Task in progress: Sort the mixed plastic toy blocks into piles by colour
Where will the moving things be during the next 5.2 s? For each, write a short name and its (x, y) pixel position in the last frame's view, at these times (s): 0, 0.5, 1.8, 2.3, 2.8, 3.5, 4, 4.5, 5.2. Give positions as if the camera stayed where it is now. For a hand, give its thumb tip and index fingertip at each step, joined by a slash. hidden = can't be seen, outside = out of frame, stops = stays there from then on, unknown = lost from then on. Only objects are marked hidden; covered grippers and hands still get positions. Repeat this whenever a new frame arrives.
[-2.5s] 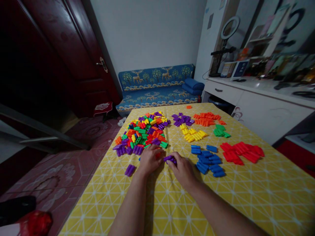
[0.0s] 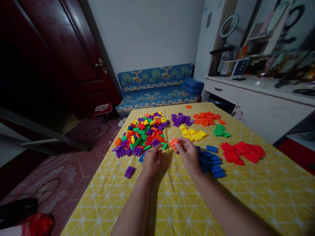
purple toy block: hidden hidden (156, 147) (155, 148) (156, 146) (167, 155) (178, 134) hidden hidden
orange toy block: (174, 143) (206, 118) hidden hidden hidden hidden hidden hidden hidden
orange toy block: hidden hidden (161, 142) (167, 141) (206, 120) hidden hidden hidden hidden
green toy block: (164, 146) (164, 146) (164, 146) (164, 146) (164, 146) (164, 146) (164, 146) (164, 146) (165, 153)
left hand: (161, 151)/(164, 145) (157, 148)/(160, 145) (154, 148)/(157, 142) (158, 147)/(158, 143) (158, 146)/(158, 141) (167, 152)/(168, 143) (162, 148)/(162, 140) (162, 147)/(163, 142) (150, 148)/(150, 144)
right hand: (176, 143)/(177, 141) (201, 120)/(203, 114) (161, 147)/(161, 145) (168, 143)/(167, 138) (201, 118)/(205, 113) (172, 162)/(164, 149) (177, 139)/(175, 134) (173, 135)/(173, 127) (166, 161)/(164, 145)

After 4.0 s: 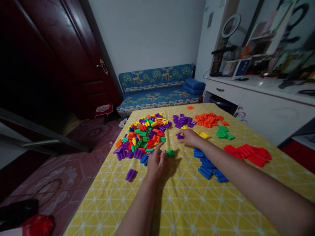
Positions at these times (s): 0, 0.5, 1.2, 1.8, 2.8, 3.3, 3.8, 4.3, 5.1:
green toy block: (170, 153) (170, 153) (168, 156) (173, 163) (176, 167) stops
orange toy block: hidden hidden (159, 163) (163, 168) (163, 168) (163, 168) (163, 168) (163, 168) (159, 164)
purple toy block: hidden hidden (151, 152) (162, 153) (169, 152) (179, 125) hidden hidden hidden
purple toy block: hidden hidden (158, 155) (168, 160) (166, 161) (163, 156) (163, 150) (179, 127) hidden
blue toy block: (144, 159) (144, 159) hidden hidden hidden hidden hidden hidden (157, 154)
left hand: (164, 151)/(164, 142) (164, 150)/(165, 144) (151, 150)/(152, 146) (159, 158)/(161, 148) (166, 154)/(166, 149) (161, 150)/(164, 150) (161, 151)/(160, 146) (162, 152)/(164, 150) (132, 149)/(127, 145)
right hand: (179, 141)/(177, 136) (175, 137)/(174, 129) (168, 164)/(165, 148) (172, 164)/(164, 148) (169, 155)/(169, 152) (177, 125)/(180, 124) (164, 146)/(163, 143) (178, 129)/(179, 126) (159, 167)/(153, 159)

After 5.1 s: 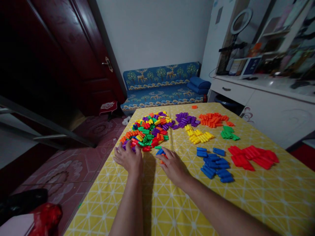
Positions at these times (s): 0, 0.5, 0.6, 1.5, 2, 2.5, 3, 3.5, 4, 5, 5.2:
orange toy block: (162, 161) (166, 158) (168, 156) (171, 160) (171, 163) (171, 163) (172, 159) (180, 149) (186, 145) hidden hidden
blue toy block: (160, 151) (161, 153) (163, 151) (168, 156) (198, 144) (202, 151) stops
purple toy block: hidden (142, 149) (151, 149) (160, 155) (160, 157) (160, 157) (159, 153) (165, 153) (169, 154) (177, 155) (178, 155)
left hand: (136, 146)/(131, 142) (148, 146)/(143, 140) (157, 148)/(154, 141) (158, 147)/(160, 145) (159, 147)/(160, 146) (161, 147)/(162, 147) (160, 158)/(164, 148) (172, 155)/(174, 156) (173, 156)/(173, 153) (174, 158)/(175, 148) (175, 156)/(175, 148)
right hand: (162, 164)/(156, 157) (166, 160)/(162, 149) (167, 159)/(165, 145) (169, 160)/(165, 150) (195, 145)/(195, 140) (197, 144)/(197, 144) (172, 162)/(167, 155) (178, 152)/(179, 145) (187, 145)/(185, 145) (215, 122)/(216, 120) (187, 144)/(184, 138)

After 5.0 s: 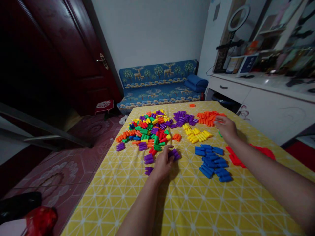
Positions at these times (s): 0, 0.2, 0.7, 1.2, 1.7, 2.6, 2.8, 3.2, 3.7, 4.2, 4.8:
purple toy block: (175, 155) (176, 155) (179, 156) (187, 117) hidden hidden hidden hidden hidden hidden hidden
orange toy block: (177, 137) (177, 137) (177, 137) (177, 137) (174, 144) (220, 112) (226, 112) stops
purple toy block: (121, 147) (121, 147) (121, 147) (121, 147) (121, 147) (121, 147) (121, 147) (121, 147) (121, 147) (121, 147) (127, 150)
left hand: (172, 158)/(173, 148) (173, 156)/(173, 148) (173, 155)/(176, 154) (174, 156)/(177, 155) (173, 157)/(177, 155) (174, 157)/(177, 156) (174, 157)/(177, 156) (168, 153)/(172, 150) (141, 143)/(136, 140) (153, 141)/(152, 141) (138, 136)/(134, 134)
right hand: (213, 120)/(214, 118) (185, 143)/(182, 138) (177, 160)/(175, 155) (186, 122)/(185, 112) (175, 146)/(170, 143) (222, 102)/(219, 108) (209, 111)/(205, 114) (178, 148)/(174, 147) (173, 151)/(169, 152) (173, 151)/(168, 151) (173, 150)/(173, 143)

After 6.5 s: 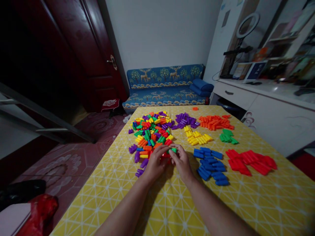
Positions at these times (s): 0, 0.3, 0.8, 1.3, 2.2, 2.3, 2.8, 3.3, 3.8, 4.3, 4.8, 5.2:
green toy block: (173, 151) (172, 150) (176, 149) (194, 139) hidden hidden hidden hidden hidden hidden hidden hidden
red toy block: (166, 155) (169, 154) (166, 154) (170, 156) (178, 159) (178, 162) (246, 154) hidden hidden hidden hidden hidden
green toy block: hidden hidden hidden hidden hidden hidden hidden hidden (159, 149) (163, 154) (181, 144) (219, 133)
orange toy block: hidden hidden hidden hidden (158, 154) (158, 154) (161, 153) (161, 154) (159, 151) (157, 147) (166, 155) (170, 157)
left hand: (168, 156)/(172, 148) (168, 157)/(172, 147) (169, 154)/(169, 151) (174, 155)/(174, 153) (178, 162)/(175, 160) (179, 162)/(176, 162) (161, 154)/(162, 144) (159, 152)/(162, 151) (156, 151)/(158, 143) (155, 147)/(155, 142) (164, 153)/(166, 150) (169, 154)/(171, 152)
right hand: (170, 150)/(171, 148) (174, 148)/(172, 150) (181, 146)/(179, 153) (201, 138)/(198, 136) (177, 162)/(174, 153) (176, 165)/(171, 159) (244, 153)/(239, 148) (214, 153)/(209, 149) (166, 157)/(159, 142) (165, 157)/(160, 149) (178, 143)/(180, 139) (218, 131)/(220, 129)

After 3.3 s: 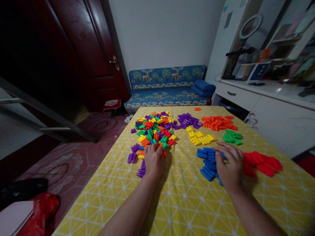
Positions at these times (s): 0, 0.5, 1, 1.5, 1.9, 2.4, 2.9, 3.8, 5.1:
green toy block: hidden (163, 149) (166, 154) (184, 144) (222, 134) (222, 136) (224, 139) stops
orange toy block: (164, 153) (162, 150) (161, 147) (170, 154) (173, 157) (172, 151) (175, 153) hidden hidden
green toy block: hidden hidden hidden hidden (167, 148) (167, 148) (167, 148) (167, 148) (176, 150)
left hand: (162, 152)/(164, 150) (159, 150)/(161, 143) (159, 146)/(158, 142) (168, 152)/(169, 150) (172, 154)/(174, 151) (172, 155)/(172, 146) (173, 155)/(172, 149) (172, 157)/(176, 156) (165, 154)/(166, 143)
right hand: (218, 153)/(213, 149) (169, 157)/(162, 142) (168, 157)/(164, 149) (182, 142)/(183, 139) (221, 132)/(223, 130) (217, 136)/(215, 133) (177, 155)/(175, 152) (204, 132)/(207, 125) (174, 151)/(172, 148)

